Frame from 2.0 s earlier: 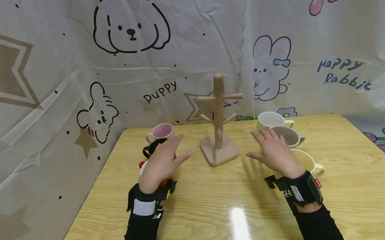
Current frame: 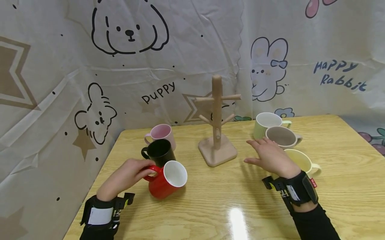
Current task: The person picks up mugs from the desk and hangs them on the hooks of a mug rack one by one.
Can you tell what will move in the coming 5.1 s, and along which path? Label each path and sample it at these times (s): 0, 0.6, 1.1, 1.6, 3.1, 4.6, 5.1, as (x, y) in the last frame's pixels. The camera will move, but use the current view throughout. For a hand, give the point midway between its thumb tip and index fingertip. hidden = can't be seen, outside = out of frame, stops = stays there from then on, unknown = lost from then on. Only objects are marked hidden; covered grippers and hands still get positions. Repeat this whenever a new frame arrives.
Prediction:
red mug with white inside: (167, 180) (214, 171) (231, 165) (235, 165) (234, 156) (223, 148) (219, 148)
left hand: (154, 170) (196, 159) (210, 153) (209, 155) (192, 140) (196, 149) (197, 149)
right hand: (240, 150) (241, 149) (243, 144) (243, 136) (229, 142) (226, 141) (223, 144)

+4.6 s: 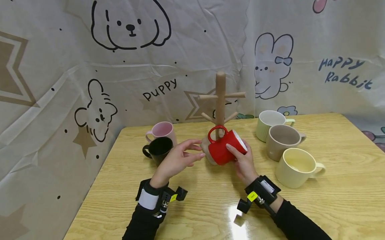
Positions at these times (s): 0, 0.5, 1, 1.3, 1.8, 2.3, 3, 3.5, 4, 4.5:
left hand: (199, 148) (200, 148) (200, 148) (200, 148) (194, 146) (190, 144) (195, 159) (196, 159) (196, 160) (195, 163)
right hand: (229, 140) (225, 143) (226, 143) (233, 140) (254, 127) (255, 121) (244, 143) (232, 131) (211, 77) (211, 87)

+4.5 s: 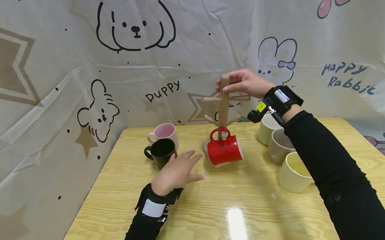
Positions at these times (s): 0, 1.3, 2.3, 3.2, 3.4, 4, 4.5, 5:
red mug with white inside: (224, 150) (211, 136) stops
right hand: (215, 89) (223, 86) (240, 71) (287, 121) (286, 122) (255, 150) (253, 151) (252, 153)

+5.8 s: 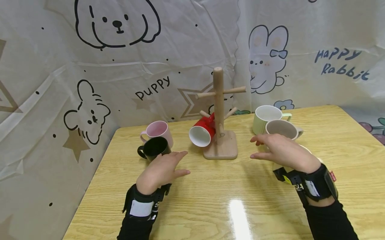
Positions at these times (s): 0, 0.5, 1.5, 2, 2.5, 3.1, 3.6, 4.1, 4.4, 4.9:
black mug: (156, 147) (156, 147) (156, 147) (156, 147) (156, 147) (156, 147) (156, 147) (159, 155) (165, 156) (166, 162)

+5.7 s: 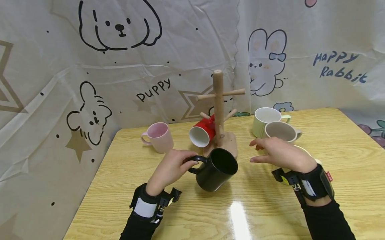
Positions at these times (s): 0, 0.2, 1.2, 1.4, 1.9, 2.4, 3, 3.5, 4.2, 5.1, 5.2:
black mug: (217, 170) (221, 171) (226, 175) (228, 175) (229, 173) (240, 161) (236, 153) (230, 149) (225, 146) stops
left hand: (194, 159) (197, 160) (200, 164) (201, 164) (203, 161) (177, 145) stops
right hand: (244, 153) (244, 153) (235, 150) (224, 161) (220, 161) (233, 153) (231, 145) (228, 143) (225, 144) (237, 142) (240, 141)

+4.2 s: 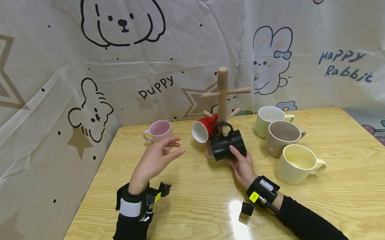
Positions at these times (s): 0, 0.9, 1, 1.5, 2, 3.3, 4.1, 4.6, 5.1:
red mug with white inside: (204, 129) (204, 129) (204, 129) (204, 129) (204, 129) (219, 121) (237, 126) stops
black mug: (228, 145) (229, 145) (229, 145) (229, 145) (229, 145) (217, 146) (205, 135) stops
left hand: (179, 144) (179, 145) (178, 145) (179, 145) (178, 147) (180, 151) (179, 151) stops
right hand: (228, 143) (240, 141) (243, 140) (249, 134) (233, 67) (218, 81) (216, 80) (224, 62) (302, 109)

